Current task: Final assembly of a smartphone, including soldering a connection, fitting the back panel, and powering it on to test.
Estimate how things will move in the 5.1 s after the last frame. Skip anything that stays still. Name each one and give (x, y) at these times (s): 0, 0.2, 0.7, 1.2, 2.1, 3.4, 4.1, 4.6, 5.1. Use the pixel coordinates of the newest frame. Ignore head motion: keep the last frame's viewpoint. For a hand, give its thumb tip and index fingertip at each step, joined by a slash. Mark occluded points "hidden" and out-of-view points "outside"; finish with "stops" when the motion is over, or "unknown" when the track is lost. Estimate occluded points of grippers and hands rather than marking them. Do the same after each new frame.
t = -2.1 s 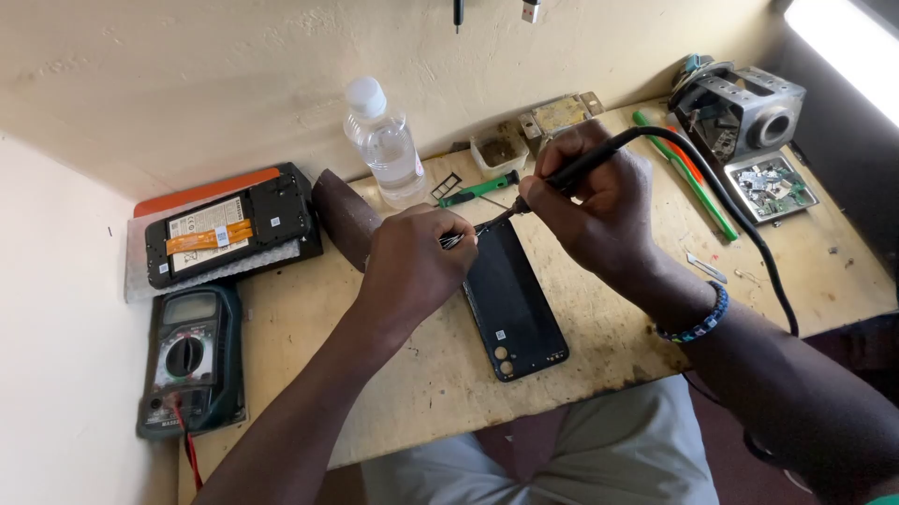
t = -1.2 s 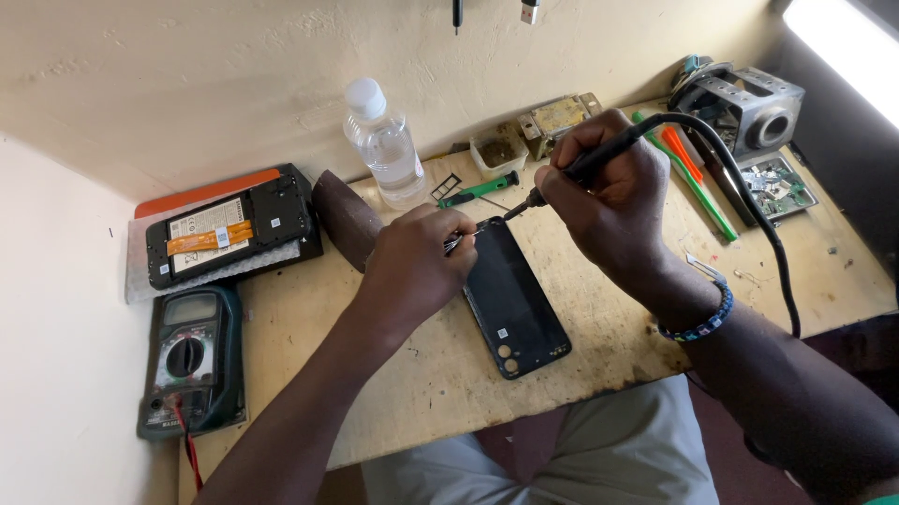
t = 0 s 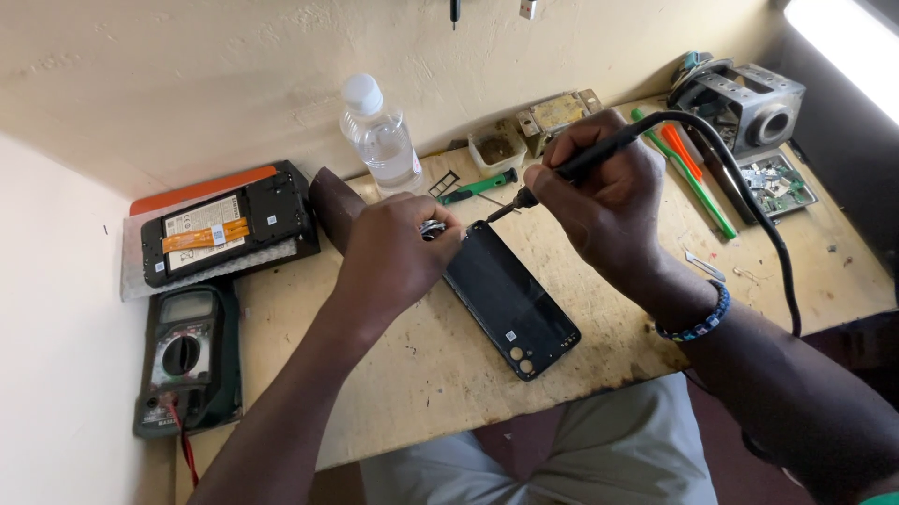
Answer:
black soldering iron: (576, 166) (573, 169) (566, 171) (564, 172) (562, 175) (563, 174) (558, 178) (561, 183) (568, 176)
small coil of solder wire: (433, 230) (442, 238) (443, 239) (443, 237) (443, 237) (431, 228) (432, 228) (433, 228) (415, 224)
right hand: (524, 163)/(553, 164) (521, 166)/(549, 167) (511, 171)/(539, 172) (514, 170)/(540, 168) (519, 168)/(542, 167) (510, 174)/(534, 172) (514, 177)/(536, 179) (514, 179)/(536, 178) (524, 166)/(547, 167)

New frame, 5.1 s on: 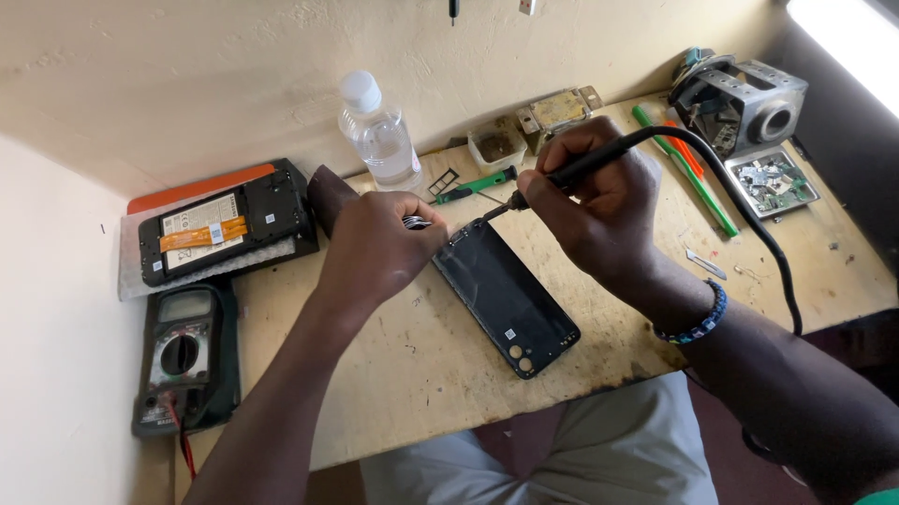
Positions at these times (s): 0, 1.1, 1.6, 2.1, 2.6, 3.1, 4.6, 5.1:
black soldering iron: (570, 174) (556, 179) (555, 179) (553, 180) (553, 180) (554, 179) (613, 130) (626, 119)
black phone back cover: (507, 297) (507, 297) (507, 297) (507, 297) (507, 297) (507, 297) (514, 309) (479, 278)
small coil of solder wire: (416, 222) (431, 231) (431, 231) (432, 231) (431, 231) (428, 230) (397, 228) (405, 236)
left hand: (448, 232)/(448, 229) (459, 243)/(459, 239) (456, 243)/(456, 240) (454, 242)/(457, 240) (454, 242)/(456, 237) (451, 241)/(453, 236) (439, 225)/(417, 245) (444, 273)/(398, 297)
right hand: (526, 163)/(549, 164) (508, 178)/(532, 176) (508, 181)/(530, 177) (501, 183)/(524, 179) (503, 186)/(525, 182) (503, 183)/(523, 180) (564, 127)/(596, 130) (575, 115)/(607, 119)

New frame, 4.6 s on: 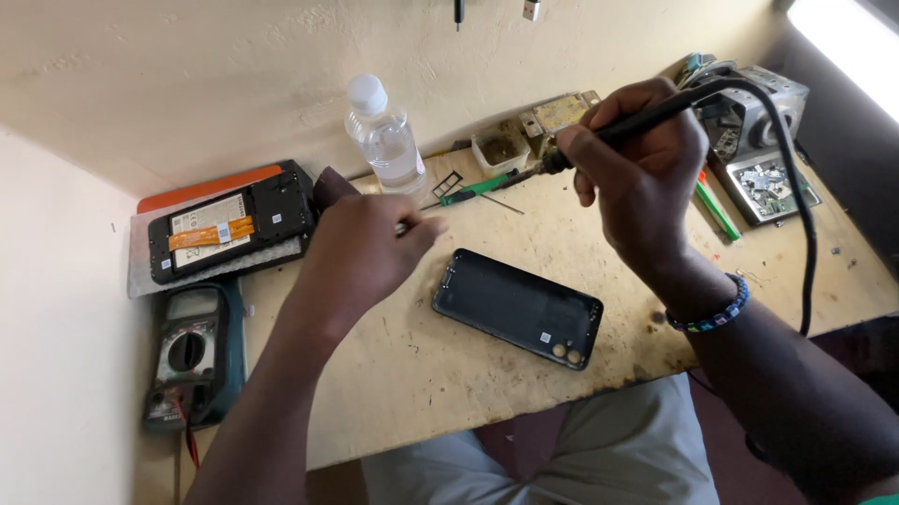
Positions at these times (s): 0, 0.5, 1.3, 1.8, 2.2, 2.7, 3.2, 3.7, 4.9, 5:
black soldering iron: (615, 132) (628, 121) (588, 150) (578, 156) (556, 178) (544, 186) (535, 193) (532, 197) stops
black phone back cover: (517, 309) (482, 277) (473, 330) (475, 310) stops
small coil of solder wire: (402, 227) (409, 235) (420, 247) (402, 222) (402, 227) stops
left hand: (444, 225)/(421, 244) (448, 273)/(402, 296) (445, 268)/(442, 255) (434, 230)/(434, 238) (435, 248)/(428, 248) (421, 243)/(428, 242) (422, 259)/(431, 252) (422, 271)/(433, 253) (426, 255)/(428, 249) (424, 256)/(428, 249)
right hand: (567, 129)/(599, 132) (578, 116)/(610, 121) (539, 148)/(573, 150) (532, 158)/(560, 154) (504, 185)/(535, 180) (496, 188)/(520, 181) (488, 198)/(515, 191) stops

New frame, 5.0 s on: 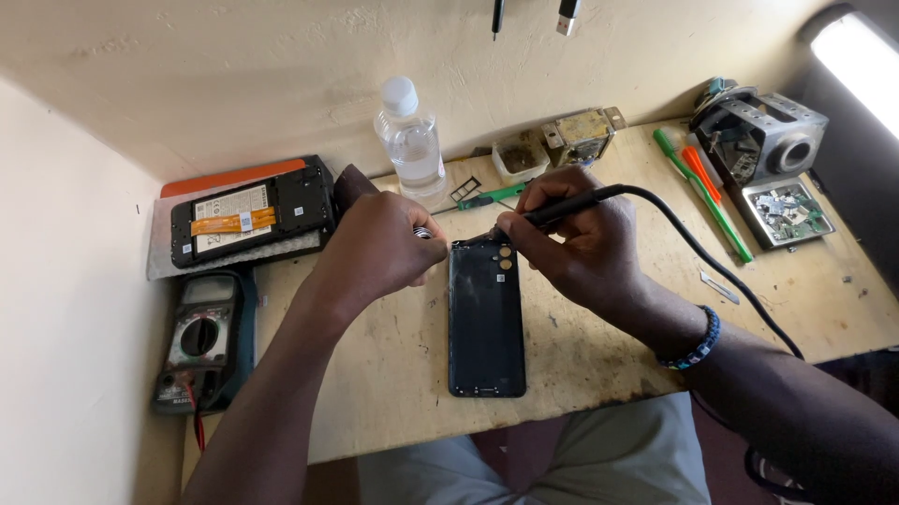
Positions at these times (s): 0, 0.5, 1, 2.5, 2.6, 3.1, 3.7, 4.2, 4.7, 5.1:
left hand: (441, 259)/(445, 253) (439, 276)/(451, 255) (437, 302)/(453, 260) (434, 291)/(454, 258) (437, 288)/(454, 261) (451, 257)/(448, 252) (446, 259)/(451, 251) (447, 261)/(451, 254) (439, 283)/(456, 256) (440, 285)/(456, 259)

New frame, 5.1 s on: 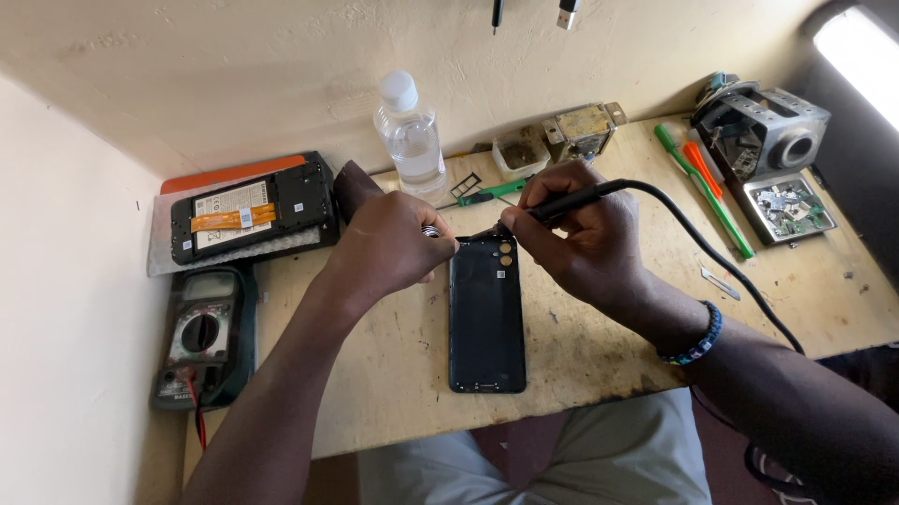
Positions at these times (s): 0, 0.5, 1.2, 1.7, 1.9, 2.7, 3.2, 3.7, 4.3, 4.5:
black soldering iron: (555, 208) (554, 208) (553, 210) (556, 208) (569, 201) (600, 183) (602, 181) (588, 189) (570, 195) (565, 197)
black phone back cover: (486, 313) (486, 313) (486, 313) (486, 313) (486, 313) (484, 315) (501, 305) stops
left hand: (440, 280)/(457, 254) (450, 273)/(455, 253) (453, 259)/(454, 253) (447, 251)/(448, 247) (445, 247)/(451, 246) (463, 237)/(466, 235) (452, 234)/(448, 229) (458, 234)/(463, 226) (457, 247)/(462, 248) (458, 247)/(463, 248)
right hand: (513, 205)/(535, 202) (514, 207)/(536, 201) (513, 208)/(533, 202) (512, 206)/(538, 200) (519, 200)/(545, 193) (548, 170)/(580, 173) (552, 168)/(581, 172) (538, 179)/(567, 179) (521, 191)/(548, 187) (518, 194)/(545, 191)

